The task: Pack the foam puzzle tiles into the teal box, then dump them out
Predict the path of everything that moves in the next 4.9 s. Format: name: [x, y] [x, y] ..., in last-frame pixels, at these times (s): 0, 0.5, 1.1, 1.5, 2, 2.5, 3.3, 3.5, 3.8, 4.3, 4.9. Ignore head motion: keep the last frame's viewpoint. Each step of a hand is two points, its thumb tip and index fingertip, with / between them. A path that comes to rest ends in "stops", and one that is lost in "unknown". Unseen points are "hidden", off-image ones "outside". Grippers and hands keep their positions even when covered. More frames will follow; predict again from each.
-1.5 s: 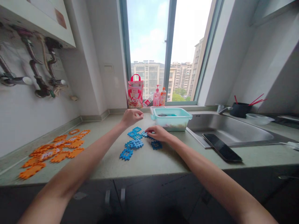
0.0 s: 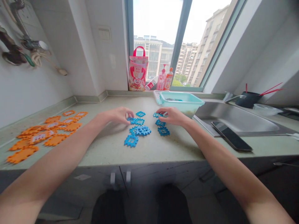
stack of blue foam tiles: [135, 121] [133, 113] [141, 114] [142, 115] [145, 129] [145, 129] [130, 120] [130, 121] [137, 125] [131, 123] [131, 124]
stack of blue foam tiles: [158, 116] [160, 120] [151, 115] [151, 116] [163, 124] [163, 128] [142, 128] [143, 129] [152, 118] [144, 112] [142, 113]
left hand: [129, 124]/[135, 119] [131, 116]/[132, 111] [140, 119]/[143, 112] [141, 120]/[143, 113] [145, 134]/[146, 127] [147, 136]/[150, 129] [128, 125]/[131, 120] [130, 127]/[133, 122] [136, 130]/[140, 123] [133, 127]/[136, 120] [129, 130]/[133, 122]
right hand: [159, 118]/[155, 114] [160, 125]/[160, 121] [153, 120]/[149, 111] [152, 122]/[149, 113] [167, 128]/[158, 120] [167, 136]/[157, 126] [142, 135]/[136, 125] [144, 135]/[138, 126] [151, 123]/[149, 116] [142, 116]/[143, 110] [139, 115]/[140, 111]

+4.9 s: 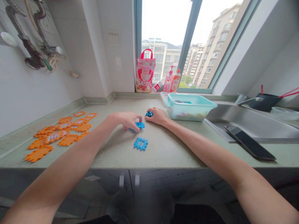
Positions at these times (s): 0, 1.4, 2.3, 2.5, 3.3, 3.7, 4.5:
stack of blue foam tiles: [139, 126] [141, 126] [131, 109] [131, 110] [134, 108] [179, 90] hidden
stack of blue foam tiles: [149, 114] [184, 101] [184, 101] [184, 101] hidden hidden hidden
small bunch of blue foam tiles: [141, 144] [141, 144] [140, 125] [140, 126] [187, 100] hidden hidden
left hand: [138, 132]/[141, 124] [143, 134]/[144, 125] [135, 113]/[131, 107] [135, 113]/[131, 108] [137, 112]/[135, 105] [182, 96]/[178, 89] [115, 131]/[118, 118]
right hand: [146, 117]/[147, 112] [155, 120]/[156, 117] [143, 128]/[137, 123] [139, 132]/[135, 126] [201, 90]/[201, 88] [205, 88]/[202, 89] [164, 106]/[155, 101]

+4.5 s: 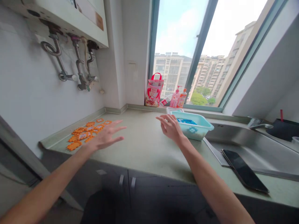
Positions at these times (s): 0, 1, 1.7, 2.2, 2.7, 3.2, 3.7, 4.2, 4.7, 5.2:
bunch of orange foam tiles: [85, 134] [104, 135] [149, 141] [147, 139] [147, 139] [134, 132] [142, 138] [140, 134] [136, 138] [137, 138]
bunch of orange foam tiles: hidden hidden hidden [159, 130] [157, 132] [158, 139] [158, 138] [157, 138] [156, 136] [157, 131]
left hand: [123, 138]/[126, 129] [102, 143]/[100, 130] [148, 139]/[145, 126] [137, 128]/[138, 126] [136, 131]/[136, 127] [132, 135]/[133, 131] [142, 141]/[141, 135] [138, 137]/[139, 133] [132, 141]/[137, 135] [132, 143]/[137, 135]
right hand: [162, 123]/[156, 119] [92, 129]/[96, 128] [146, 125]/[146, 123] [159, 134]/[156, 132] [156, 135]/[157, 131] [158, 142]/[159, 139] [162, 142]/[160, 138] [159, 138]/[158, 139] [158, 135]/[157, 137] [161, 130]/[158, 129]

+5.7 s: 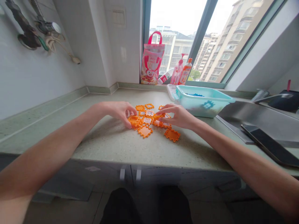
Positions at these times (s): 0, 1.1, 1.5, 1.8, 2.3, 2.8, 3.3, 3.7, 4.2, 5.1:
bunch of orange foam tiles: [135, 122] [144, 128] [142, 123] [143, 118] [143, 120] [145, 120] [145, 121] [155, 103] [208, 92] [208, 93]
bunch of orange foam tiles: [159, 118] [159, 122] [163, 111] [161, 113] [164, 112] [172, 99] [204, 96] [204, 96] hidden hidden
small stack of orange foam tiles: hidden hidden hidden hidden hidden hidden [216, 122] [214, 121] [206, 119] [161, 106]
left hand: [131, 128]/[136, 119] [141, 136]/[144, 129] [140, 130]/[139, 125] [141, 124]/[144, 117] [144, 128]/[147, 118] [146, 128]/[145, 123] [145, 128]/[145, 122] [157, 111]/[154, 105] [213, 86]/[201, 83] [138, 109]/[142, 107]
right hand: [158, 120]/[155, 116] [158, 127]/[156, 123] [163, 111]/[162, 109] [160, 117]/[159, 113] [159, 119]/[162, 113] [169, 103]/[169, 98] [203, 89]/[207, 86] [220, 112]/[220, 114] [213, 123]/[211, 118] [157, 112]/[154, 102]

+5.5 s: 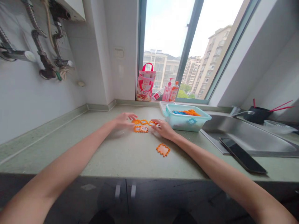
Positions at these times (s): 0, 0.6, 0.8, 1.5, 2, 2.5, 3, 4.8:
small stack of orange foam tiles: [152, 124] [147, 118] [144, 122] [171, 102] [183, 106] [175, 110] [175, 110] hidden
small stack of orange foam tiles: [136, 123] [135, 126] [133, 125] [135, 127] [159, 140] [164, 150] [164, 113] hidden
left hand: [134, 126]/[137, 119] [135, 131]/[138, 121] [133, 129]/[135, 120] [136, 131]/[139, 124] [158, 145]/[163, 137] [165, 158]/[169, 147] [166, 117]/[166, 112] [112, 102]/[121, 104]
right hand: [152, 126]/[150, 122] [146, 122]/[147, 118] [142, 124]/[142, 119] [172, 108]/[169, 102] [180, 107]/[181, 103] [184, 101]/[184, 103] [150, 134]/[149, 126] [174, 109]/[171, 108]

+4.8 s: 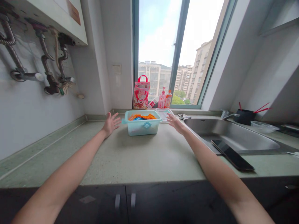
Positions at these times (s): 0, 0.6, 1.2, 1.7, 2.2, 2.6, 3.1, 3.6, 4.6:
teal plastic box: [143, 123] [141, 125] [141, 123] [145, 126] [152, 133] [152, 133] [152, 133] [152, 132] [150, 138]
clear lid with teal handle: [164, 115] [164, 116] [165, 114] [169, 107] [153, 120] [151, 120] [152, 119] [153, 120] [151, 123]
left hand: [111, 113]/[119, 114] [121, 118]/[125, 117] [122, 114]/[122, 113] [128, 117]/[129, 114] [126, 115]/[134, 114] [132, 118]/[133, 113] [135, 119]/[131, 113] [132, 117]/[131, 111] [135, 122]/[141, 114]
right hand: [169, 115]/[166, 114] [165, 120]/[169, 113] [171, 114]/[170, 113] [178, 107]/[176, 105] [157, 118]/[155, 117] [154, 120]/[152, 118] [166, 119]/[166, 121] [173, 114]/[170, 117] [168, 119]/[159, 122]

